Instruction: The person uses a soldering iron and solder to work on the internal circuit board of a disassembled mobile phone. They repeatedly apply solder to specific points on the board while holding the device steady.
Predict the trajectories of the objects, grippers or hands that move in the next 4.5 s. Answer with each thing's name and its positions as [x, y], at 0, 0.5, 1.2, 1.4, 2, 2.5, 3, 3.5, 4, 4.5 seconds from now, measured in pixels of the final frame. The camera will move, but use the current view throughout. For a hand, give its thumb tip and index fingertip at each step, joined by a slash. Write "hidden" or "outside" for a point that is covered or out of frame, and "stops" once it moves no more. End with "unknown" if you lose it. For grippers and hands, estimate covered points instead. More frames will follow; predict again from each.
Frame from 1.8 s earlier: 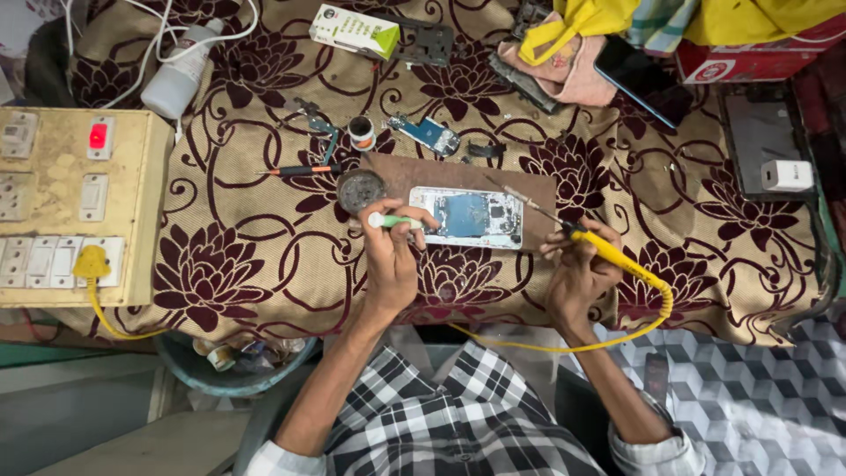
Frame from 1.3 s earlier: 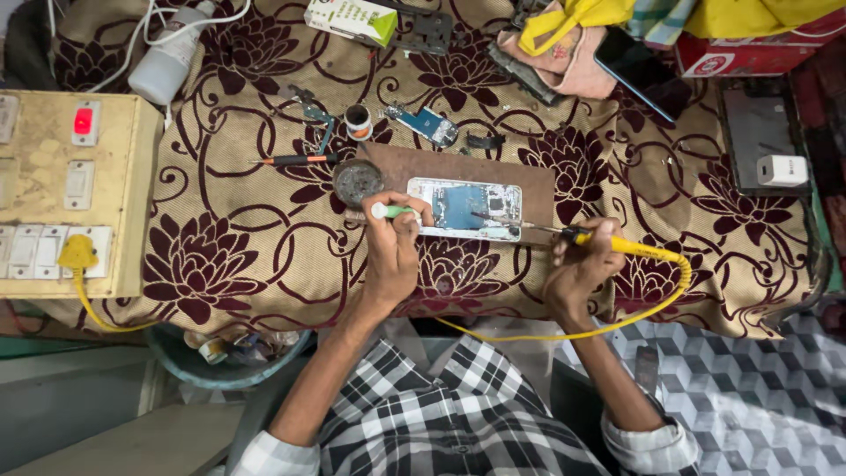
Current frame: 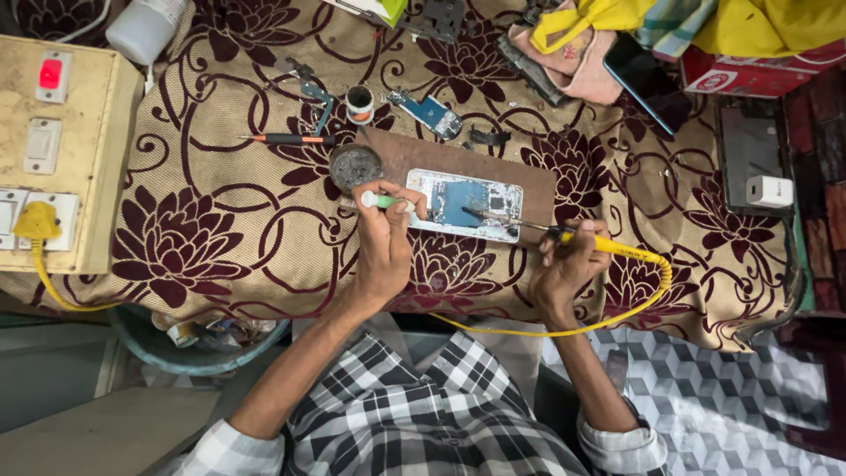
yellow soldering iron: [568, 235] [570, 236] [569, 240] [573, 240] [550, 234] [543, 238] [543, 246] [543, 240] stops
right hand: [590, 224]/[575, 230] [592, 222]/[576, 231] [591, 226]/[574, 238] [595, 227]/[577, 236] [570, 229]/[560, 228] [561, 228]/[549, 231] [558, 239]/[556, 239] [561, 233]/[550, 235] stops

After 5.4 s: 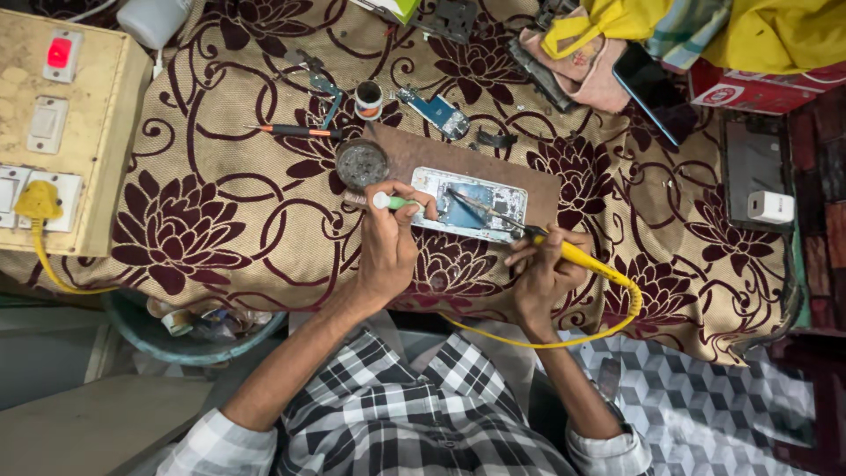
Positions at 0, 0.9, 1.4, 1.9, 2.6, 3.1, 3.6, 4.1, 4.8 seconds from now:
yellow soldering iron: [545, 239] [543, 245] [538, 237] [548, 240] [544, 245] [544, 244] [546, 245] [553, 252] [556, 254]
right hand: [558, 235]/[550, 234] [560, 240]/[550, 242] [551, 234]/[544, 232] [568, 233]/[557, 235] [560, 236]/[553, 244] [561, 235]/[553, 239] [567, 238]/[557, 240] [576, 242]/[565, 251] [577, 243]/[567, 256]

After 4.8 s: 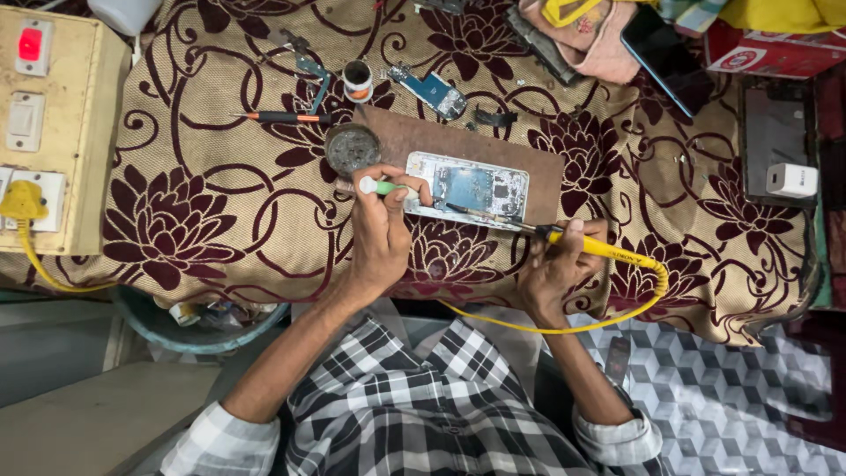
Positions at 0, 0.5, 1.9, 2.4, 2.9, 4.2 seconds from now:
yellow soldering iron: [558, 237] [556, 223] [544, 170] [542, 165] [591, 200] [559, 225]
right hand: [580, 225]/[569, 238] [574, 204]/[570, 218] [536, 149]/[546, 173] [535, 145]/[551, 174] [618, 182]/[598, 193] [583, 212]/[567, 220]

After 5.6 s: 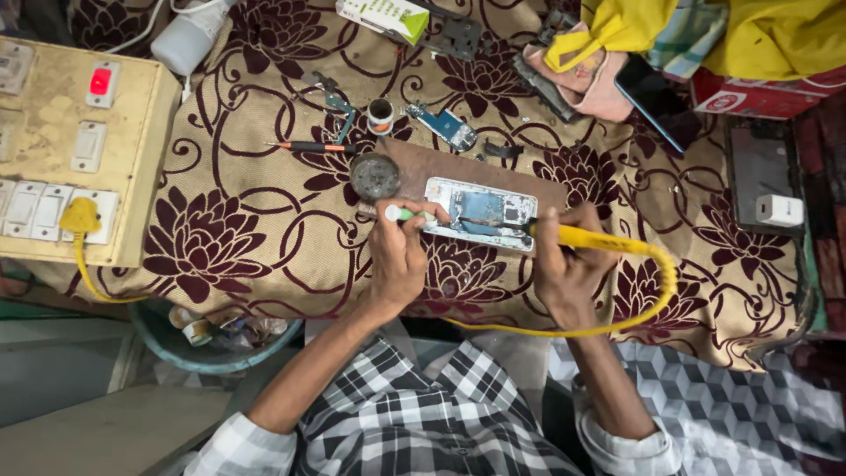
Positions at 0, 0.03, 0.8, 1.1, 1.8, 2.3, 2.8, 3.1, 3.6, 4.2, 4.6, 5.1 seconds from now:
yellow soldering iron: [550, 231] [549, 229] [540, 172] [541, 190] [591, 226] [563, 249] [551, 250] [559, 254] [557, 249] [554, 251] [555, 247] [565, 245]
left hand: [416, 211]/[414, 210] [416, 210]/[414, 208] [415, 209]/[412, 208] [414, 209]/[412, 207] [422, 214]/[418, 211] [426, 215]/[425, 214] [428, 215]/[427, 212] [425, 213]/[423, 211] [427, 214]/[425, 212] [428, 215]/[425, 213] stops
right hand: [550, 214]/[551, 232] [545, 212]/[545, 223] [525, 159]/[530, 160] [514, 181]/[534, 188] [615, 215]/[601, 223] [581, 241]/[569, 245] [561, 243]/[554, 245] [574, 245]/[561, 248] [571, 243]/[562, 243] [568, 238]/[559, 242] [565, 239]/[557, 239] [552, 255]/[572, 240]

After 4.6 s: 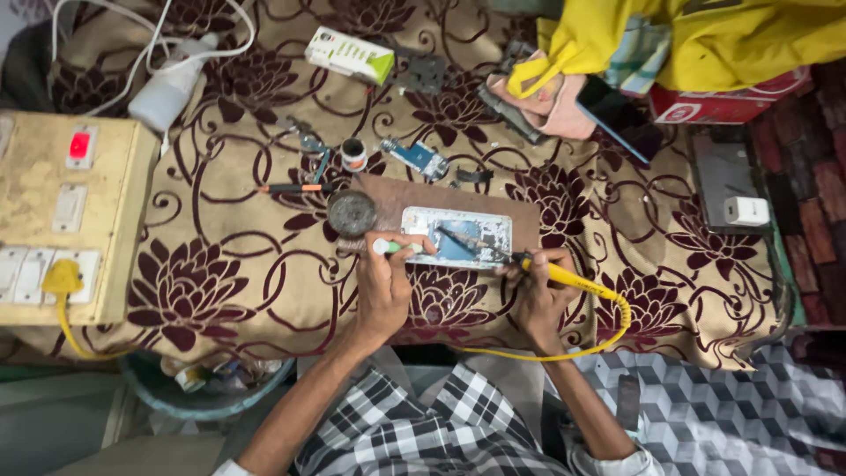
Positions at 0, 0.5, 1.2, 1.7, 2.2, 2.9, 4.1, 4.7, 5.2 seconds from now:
yellow soldering iron: [531, 264] [538, 262] [540, 264] [533, 262] [536, 265] [557, 266] [629, 290] [636, 296] [635, 296]
green screwdriver with white cap: [394, 247] [393, 249] [390, 248] [393, 250] [392, 248] [395, 248] [471, 273] [490, 284] [506, 293]
disassembled white phone: [456, 238] [456, 238] [456, 238] [456, 238] [456, 238] [466, 237] [478, 224] [547, 266] [512, 240]
left hand: [404, 246]/[401, 243] [404, 246]/[401, 242] [403, 243]/[399, 241] [404, 243]/[402, 244] [404, 243]/[400, 241] [408, 244]/[410, 242] [497, 246]/[458, 229] [544, 324]/[540, 273] [480, 283]/[503, 248]
right hand: [539, 257]/[533, 257] [526, 273]/[545, 257] [555, 260]/[543, 256] [543, 255]/[535, 255] [544, 257]/[538, 258] [557, 263]/[554, 258] [635, 287]/[634, 284] [642, 295]/[638, 287] [637, 295]/[643, 287]

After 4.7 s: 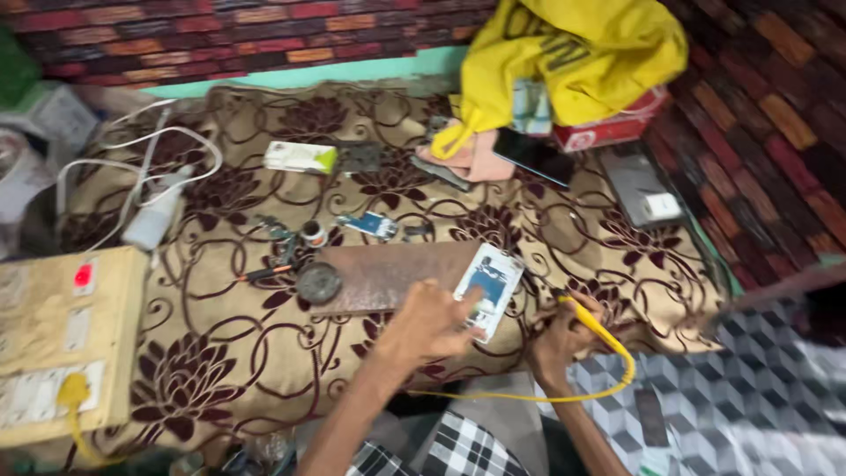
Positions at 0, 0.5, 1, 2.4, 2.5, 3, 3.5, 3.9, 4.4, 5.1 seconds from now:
yellow soldering iron: [571, 303] [565, 301] [510, 293] [502, 298] [501, 297] [500, 295] [510, 285] [622, 294] [553, 287] [509, 313]
green screwdriver with white cap: [442, 317] [457, 322] [340, 274] [373, 254] [372, 253] [370, 259] [374, 261] [366, 254] [322, 270] [288, 295]
disassembled white phone: [486, 291] [455, 276] [378, 286] [391, 280] [391, 279] [390, 280] [397, 281] [394, 266] [392, 277] [392, 277]
left hand: [487, 339]/[476, 295] [433, 317]/[445, 282] [349, 283]/[340, 247] [382, 254]/[373, 224] [381, 256]/[368, 225] [382, 259]/[364, 230] [387, 258]/[374, 234] [381, 255]/[367, 241] [339, 260]/[316, 239] [339, 292]/[295, 266]
right hand: [573, 299]/[573, 295] [564, 299]/[572, 292] [512, 296]/[515, 287] [507, 287]/[506, 297] [508, 285]/[507, 295] [506, 284]/[504, 294] [525, 281]/[516, 276] [613, 314]/[644, 298] [563, 291]/[557, 285] [513, 321]/[510, 302]

